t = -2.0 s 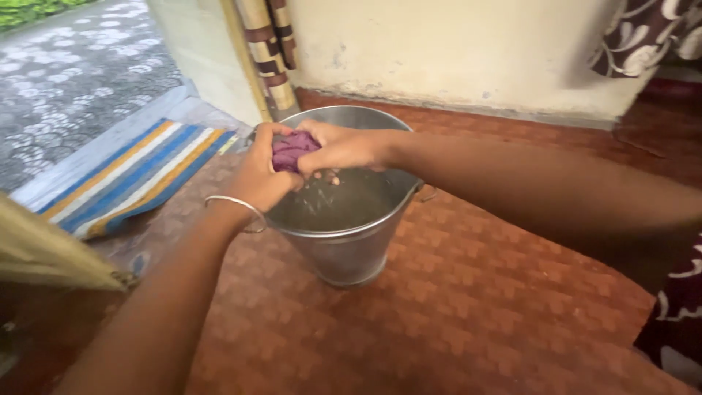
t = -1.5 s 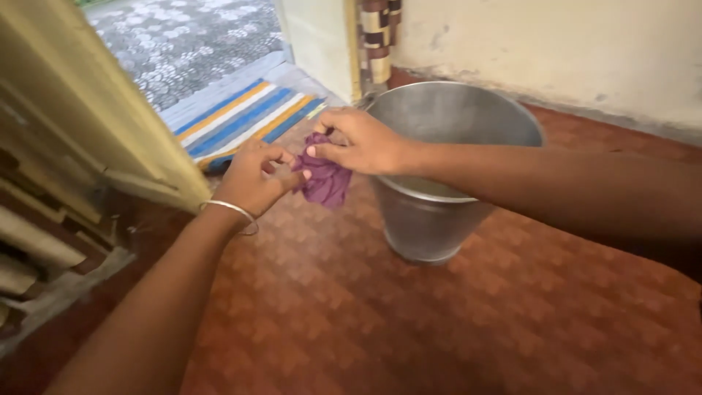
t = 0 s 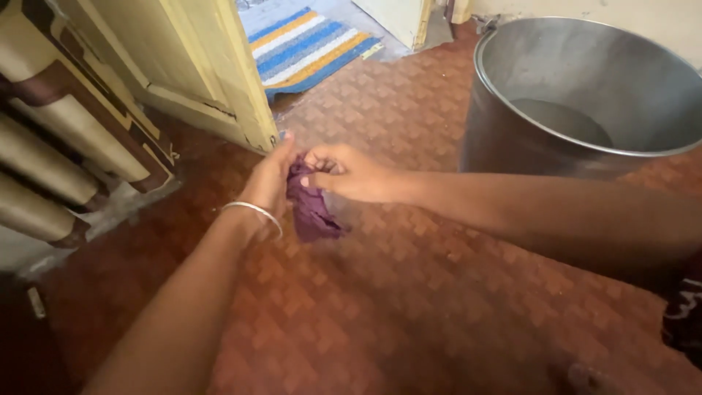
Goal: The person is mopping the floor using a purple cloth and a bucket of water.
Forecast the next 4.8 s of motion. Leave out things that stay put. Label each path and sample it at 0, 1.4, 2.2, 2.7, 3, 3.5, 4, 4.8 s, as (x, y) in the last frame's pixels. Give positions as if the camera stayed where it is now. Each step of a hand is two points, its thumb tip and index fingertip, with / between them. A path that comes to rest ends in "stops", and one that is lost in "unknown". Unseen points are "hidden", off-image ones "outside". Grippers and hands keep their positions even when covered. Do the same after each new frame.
purple cloth: (310, 204) (318, 238) (355, 228) (286, 300) (357, 249) outside (345, 272) (532, 137)
left hand: (289, 136)/(321, 151) (290, 257)/(286, 225) (284, 259)/(278, 229) (241, 307)/(230, 274) (229, 325)/(214, 294) (202, 333)/(177, 315) (266, 279)/(251, 251) (496, 130)/(507, 118)
right hand: (307, 181)/(306, 179) (286, 280)/(281, 245) (319, 243)/(323, 212) (286, 334)/(260, 320) (333, 268)/(329, 238) outside (357, 272)/(343, 278) (504, 109)/(508, 110)

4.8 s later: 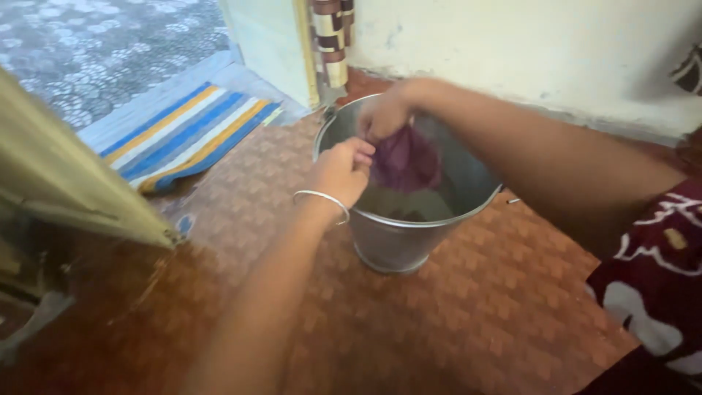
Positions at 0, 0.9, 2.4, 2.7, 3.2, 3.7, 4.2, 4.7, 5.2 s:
purple cloth: (405, 160) (389, 184) (262, 266) (223, 282) (202, 291) (206, 285) (211, 280) (185, 273) (147, 232)
steel bucket: (404, 184) (399, 179) (261, 247) (228, 268) (173, 289) stops
left hand: (360, 165)/(369, 153) (358, 176)/(358, 142) (147, 280)/(126, 251) (88, 306)/(58, 274) (143, 316)/(128, 289) (142, 321)/(142, 313) (171, 316)/(162, 301) (181, 312)/(152, 248) (140, 244)/(129, 220)
right hand: (374, 142)/(380, 141) (380, 181)/(372, 175) (258, 258)/(229, 270) (219, 274)/(189, 286) (213, 282)/(172, 294) (208, 303)/(189, 311) (176, 285)/(180, 283) (149, 264)/(141, 257) (188, 228)/(154, 215)

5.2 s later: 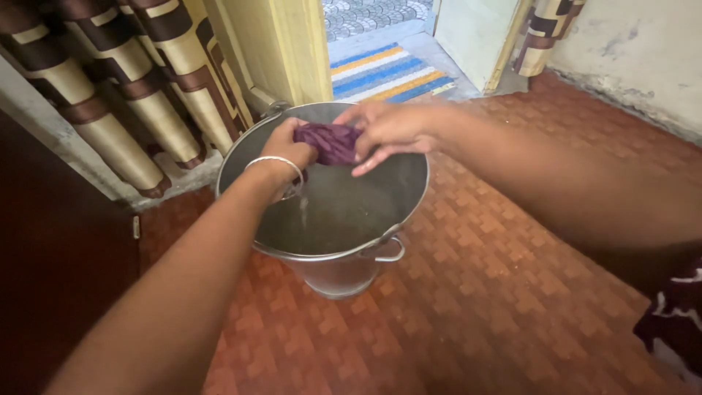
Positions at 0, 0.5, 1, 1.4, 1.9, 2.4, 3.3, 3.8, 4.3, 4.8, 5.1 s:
purple cloth: (327, 144) (337, 152) (358, 156) (353, 160) (346, 164) (339, 169) (340, 169) (340, 158) (450, 103) (509, 177) (490, 201)
left hand: (318, 150)/(317, 130) (326, 138)/(334, 136) (327, 186)/(356, 119) (340, 173)/(332, 157) (343, 190)/(328, 178) (336, 190)/(323, 171) (339, 173)/(325, 155) (346, 181)/(323, 149) (441, 101)/(419, 101) (506, 176)/(482, 160) (473, 187)/(465, 189)
right hand: (357, 152)/(338, 133) (330, 180)/(311, 165) (347, 176)/(353, 177) (341, 197)/(356, 180) (348, 184)/(349, 175) (345, 197)/(345, 191) (349, 172)/(351, 170) (351, 174)/(345, 154) (459, 102)/(455, 114) (516, 164)/(509, 157) (515, 199)/(503, 195)

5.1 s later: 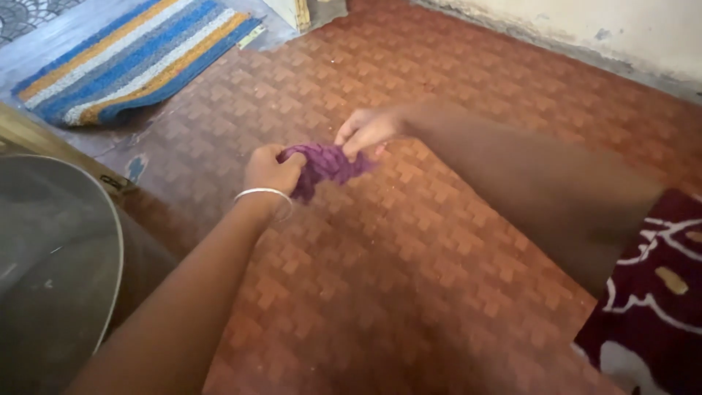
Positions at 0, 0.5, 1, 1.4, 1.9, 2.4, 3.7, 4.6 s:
purple cloth: (324, 167) (313, 187) (318, 159) (305, 146) (303, 150) (294, 146) (227, 214) (369, 97)
left hand: (299, 159)/(295, 161) (282, 180)/(266, 174) (273, 134)/(270, 137) (258, 108)/(250, 119) (302, 157)/(288, 162) (268, 160)/(260, 156) (232, 168)/(211, 160) (314, 143)/(295, 133)
right hand: (344, 158)/(336, 154) (306, 170)/(296, 166) (327, 134)/(314, 136) (320, 104)/(306, 112) (333, 153)/(314, 143) (272, 153)/(262, 125) (221, 223)/(194, 212) (355, 93)/(361, 69)

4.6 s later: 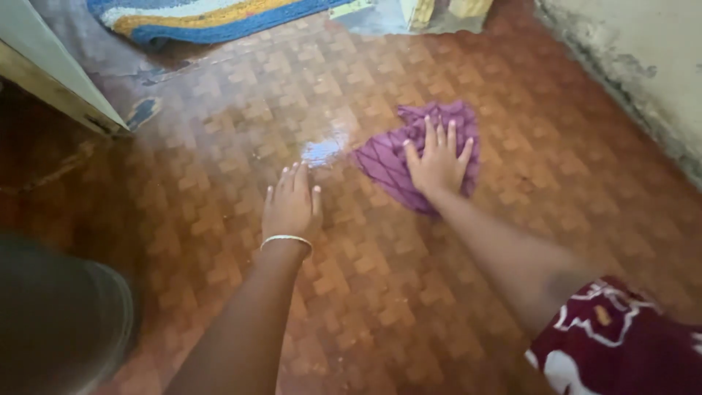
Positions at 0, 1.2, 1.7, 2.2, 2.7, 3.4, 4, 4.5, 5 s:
purple cloth: (422, 156) outside outside outside outside outside outside outside outside
left hand: (317, 188)/(302, 163) outside outside outside outside outside outside unknown
right hand: (408, 144)/(432, 117) outside unknown

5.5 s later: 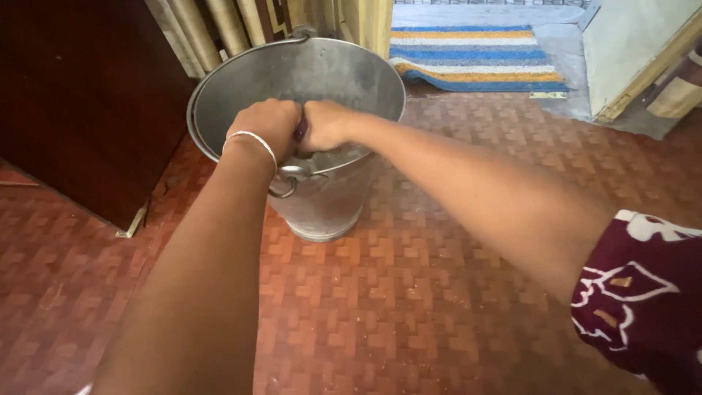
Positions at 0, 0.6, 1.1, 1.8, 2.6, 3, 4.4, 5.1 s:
purple cloth: (299, 132) (306, 134) (321, 113) (355, 93) (394, 69) (507, 141) (627, 255) (617, 238)
left hand: (288, 138)/(288, 130) (303, 134)/(294, 127) (302, 118)/(295, 93) (300, 116)/(274, 91) (389, 74)/(369, 68) (497, 114)/(482, 119) (588, 246)/(601, 238) (623, 227)/(631, 199)
right hand: (300, 153)/(310, 142) (304, 120)/(293, 103) (308, 115)/(302, 122) (320, 120)/(322, 117) (403, 67)/(388, 62) (518, 117)/(524, 123) (673, 277)/(638, 254) (602, 235)/(602, 210)

